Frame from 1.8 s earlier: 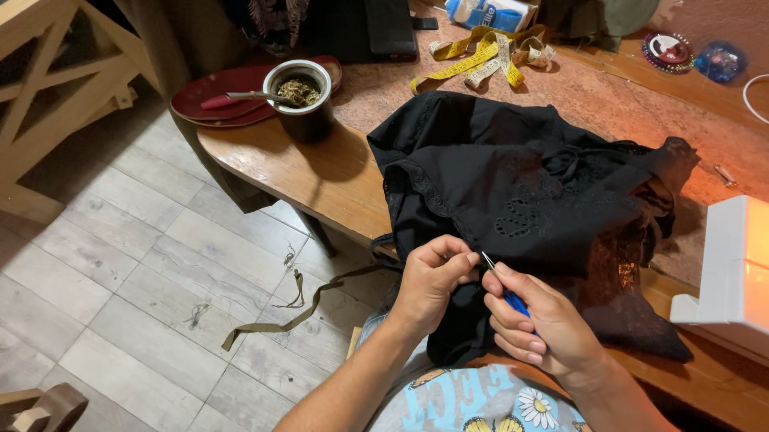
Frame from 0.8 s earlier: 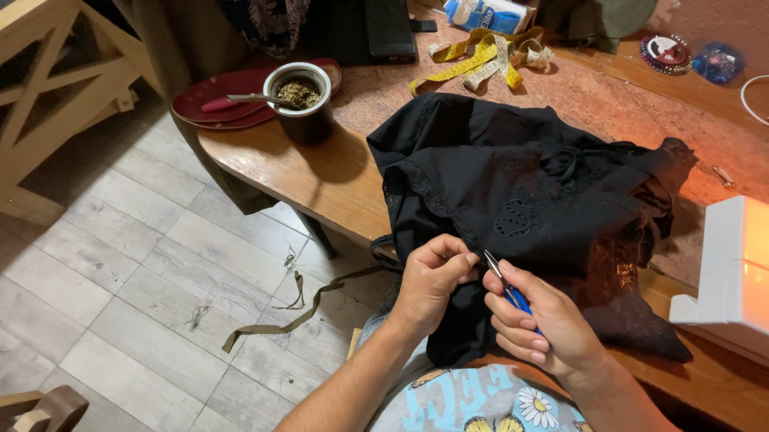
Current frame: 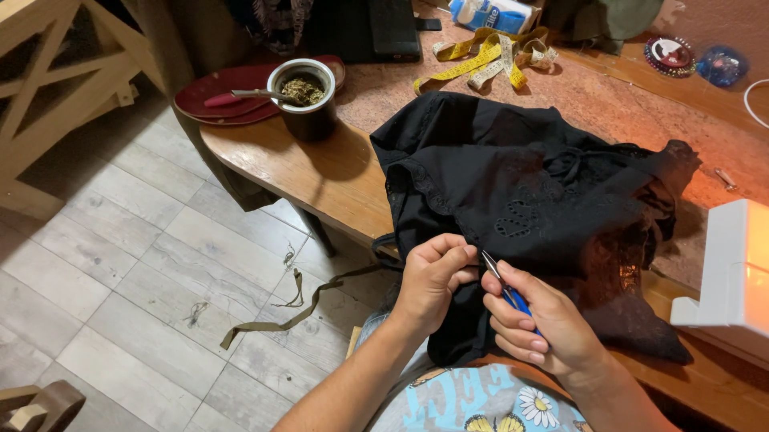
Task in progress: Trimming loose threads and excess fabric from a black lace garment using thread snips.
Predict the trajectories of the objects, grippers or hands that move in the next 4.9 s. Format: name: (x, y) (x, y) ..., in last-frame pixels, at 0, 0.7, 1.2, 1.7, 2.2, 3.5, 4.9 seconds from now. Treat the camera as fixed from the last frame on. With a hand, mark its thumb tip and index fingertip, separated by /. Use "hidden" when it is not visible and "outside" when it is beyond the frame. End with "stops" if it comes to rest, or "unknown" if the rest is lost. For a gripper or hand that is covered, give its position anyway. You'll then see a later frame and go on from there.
blue thread snips: (511, 294) (508, 293) (530, 251) (531, 252) (530, 255) (502, 294) (537, 259)
left hand: (475, 248)/(468, 252) (474, 249)/(468, 255) (476, 249)/(470, 251) (483, 255)/(478, 262) (477, 258)/(471, 261) (469, 261)/(457, 260) (464, 256)/(437, 265)
right hand: (500, 263)/(495, 292) (497, 263)/(493, 291) (503, 263)/(516, 234) (511, 254)/(525, 242) (509, 256)/(524, 242) (497, 265)/(488, 301) (507, 259)/(514, 257)

